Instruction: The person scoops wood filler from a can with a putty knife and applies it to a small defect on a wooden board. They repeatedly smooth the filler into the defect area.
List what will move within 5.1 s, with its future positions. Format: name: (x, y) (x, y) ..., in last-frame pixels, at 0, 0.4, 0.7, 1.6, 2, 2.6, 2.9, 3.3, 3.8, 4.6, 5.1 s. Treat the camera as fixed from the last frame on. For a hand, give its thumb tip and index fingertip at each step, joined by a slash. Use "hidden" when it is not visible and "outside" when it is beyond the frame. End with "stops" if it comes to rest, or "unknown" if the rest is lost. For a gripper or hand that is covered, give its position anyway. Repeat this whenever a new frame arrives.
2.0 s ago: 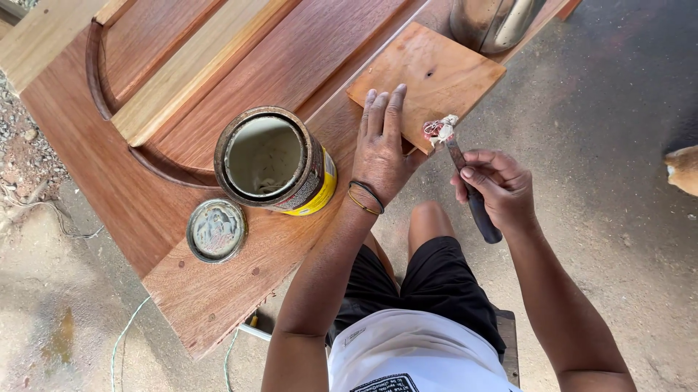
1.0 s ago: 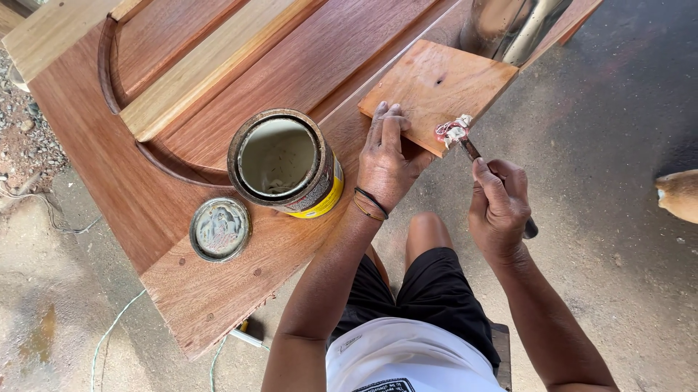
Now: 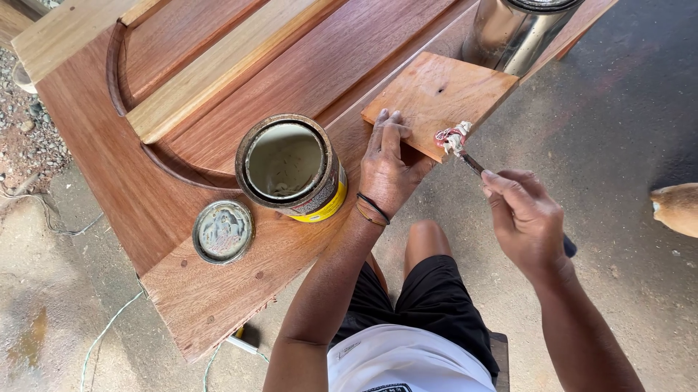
putty knife with dark blue handle: (510, 196) (487, 183) (473, 189) (544, 197) (577, 188) (554, 230) (552, 217) (517, 166) (484, 171) (501, 179) (555, 187)
left hand: (436, 160)/(407, 136) (435, 154)/(400, 135) (434, 151)/(400, 132) (430, 153)/(404, 135) (431, 155)/(409, 138) (433, 157)/(412, 144) (435, 156)/(412, 145) (432, 154)/(410, 138) (433, 151)/(405, 134) (435, 152)/(407, 136) (423, 166)/(414, 141)
right hand: (492, 186)/(480, 178) (481, 175)/(477, 162) (468, 177)/(465, 163) (509, 183)/(501, 169) (519, 167)/(513, 151) (500, 200)/(496, 175) (492, 202)/(486, 175) (511, 160)/(503, 143) (473, 162)/(470, 147) (494, 180)/(484, 167) (519, 186)/(501, 157)

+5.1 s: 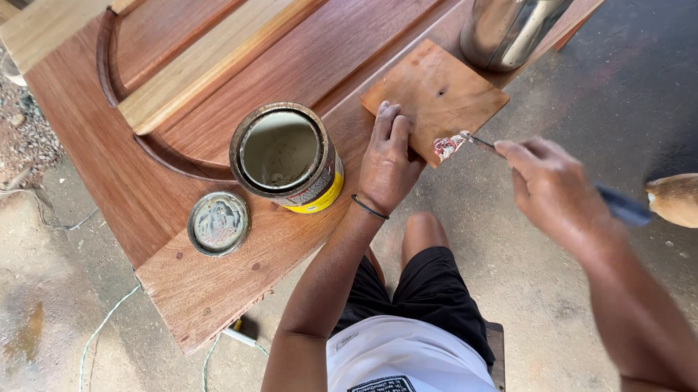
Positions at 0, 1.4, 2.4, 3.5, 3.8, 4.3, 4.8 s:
square wooden mixing board: (435, 101) (440, 100) (437, 94) (436, 88) stops
putty knife with dark blue handle: (551, 176) (550, 107) (538, 79) (555, 67) (505, 97) (507, 105) (494, 103)
round metal can lid: (218, 223) (218, 223) (218, 223) (218, 223) (218, 223) (218, 223) (197, 146)
left hand: (419, 156)/(410, 130) (425, 164)/(413, 114) (415, 163)/(416, 115) (414, 162)/(416, 112) (437, 233)/(446, 198) (262, 237)/(216, 169) (244, 183)/(152, 130)
right hand: (515, 176)/(497, 147) (501, 146)/(484, 140) (486, 116)/(477, 121) (492, 113)/(486, 110) (494, 131)/(473, 114) (523, 128)/(498, 104) (510, 78)/(481, 86)

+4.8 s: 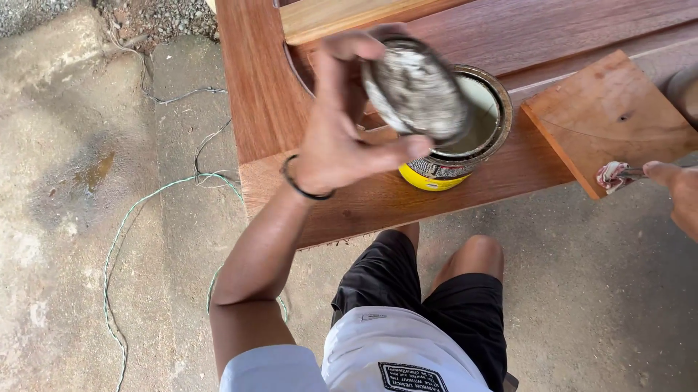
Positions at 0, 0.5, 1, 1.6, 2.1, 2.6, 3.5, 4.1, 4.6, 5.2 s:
square wooden mixing board: (609, 123) (609, 123) (609, 123) (609, 123) (611, 131) (614, 130) (638, 138) (635, 249) (560, 279) (533, 248)
putty knife with dark blue handle: (652, 173) (658, 176) (659, 176) outside outside outside outside (678, 357) outside (638, 369)
round metal can lid: (417, 91) (452, 118) stops
left hand: (428, 148)/(381, 56) (445, 164)/(420, 103) unknown
right hand: (692, 156)/(645, 149) (646, 173)/(659, 177) (659, 198)/(635, 183) (677, 203)/(635, 183) outside/(664, 184) outside/(670, 187) (684, 211)/(653, 211) (659, 343)/(638, 318) (607, 366)/(603, 354) (594, 354)/(583, 342)

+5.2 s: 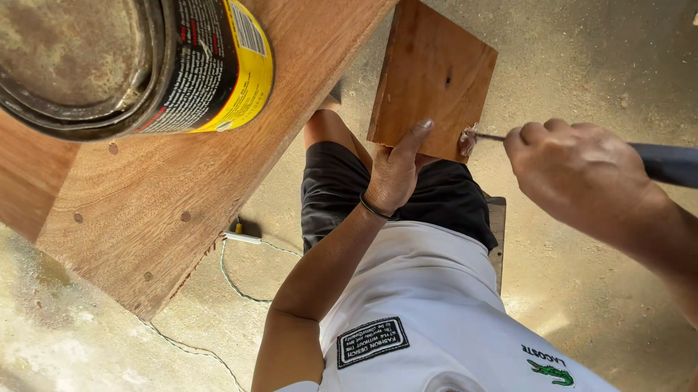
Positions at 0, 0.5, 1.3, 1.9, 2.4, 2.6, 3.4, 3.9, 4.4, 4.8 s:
square wooden mixing board: (434, 82) (447, 75) (500, 90) outside outside outside outside (11, 57) outside outside
putty knife with dark blue handle: (594, 154) (615, 152) (630, 179) outside outside outside (52, 169) (144, 193) (157, 169) (120, 180)
left hand: (427, 123)/(418, 100) (439, 118)/(435, 93) (479, 152)/(470, 113) outside outside outside outside outside outside outside
right hand: (543, 166)/(529, 156) (540, 163)/(537, 158) (589, 198)/(591, 182) (561, 3)/(602, 32) (186, 11)/(205, 25) (30, 13)/(36, 28) (42, 177)/(30, 166) (126, 198)/(83, 153) (115, 160)/(110, 129) (74, 136)/(90, 121)

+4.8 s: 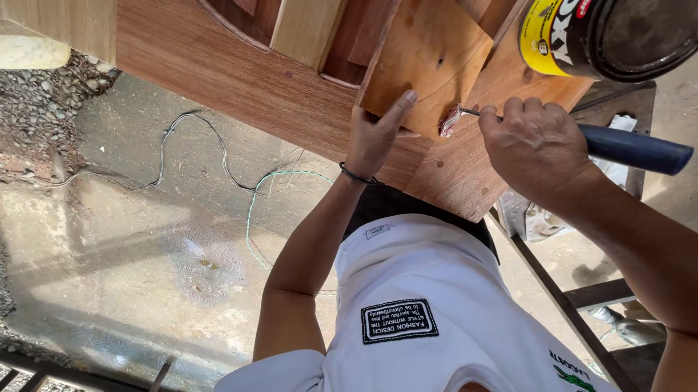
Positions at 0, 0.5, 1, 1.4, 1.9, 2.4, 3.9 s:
putty knife with dark blue handle: (573, 137) (577, 147) (597, 148) (533, 176) (542, 177) (558, 171) (552, 170)
right hand: (502, 125)/(496, 114) (512, 148)/(494, 147) (530, 138)/(502, 114) (488, 159)/(473, 138) (485, 163)/(473, 149) (496, 158)/(484, 146) (488, 157)/(476, 149)

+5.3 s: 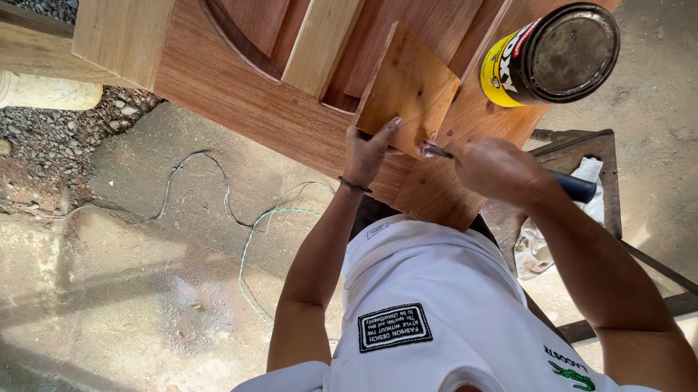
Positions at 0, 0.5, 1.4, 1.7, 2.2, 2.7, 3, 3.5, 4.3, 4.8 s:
square wooden mixing board: (408, 91) (400, 93) (405, 92) (406, 93) (406, 90) (407, 90) (407, 86) (407, 88) (398, 101) (399, 103)
putty knife with dark blue handle: (508, 171) (488, 169) (505, 180) (502, 175) (509, 174) (511, 168) (507, 171) (510, 177) (497, 163) (505, 165)
left hand: (400, 120)/(389, 110) (393, 113)/(381, 107) (397, 116)/(386, 110) (399, 116)/(387, 108) (400, 116)/(388, 105) (400, 116)/(388, 107) (402, 112)/(390, 108) (402, 111)/(389, 105) (386, 117)/(375, 114) (381, 116)/(375, 116)
right hand: (455, 160)/(448, 156) (456, 154)/(446, 144) (460, 164)/(452, 161) (458, 162)/(452, 155) (463, 161)/(457, 157) (462, 154)/(465, 163) (463, 168)/(457, 155) (458, 169)/(452, 169) (458, 151)/(452, 143) (462, 153)/(455, 151)

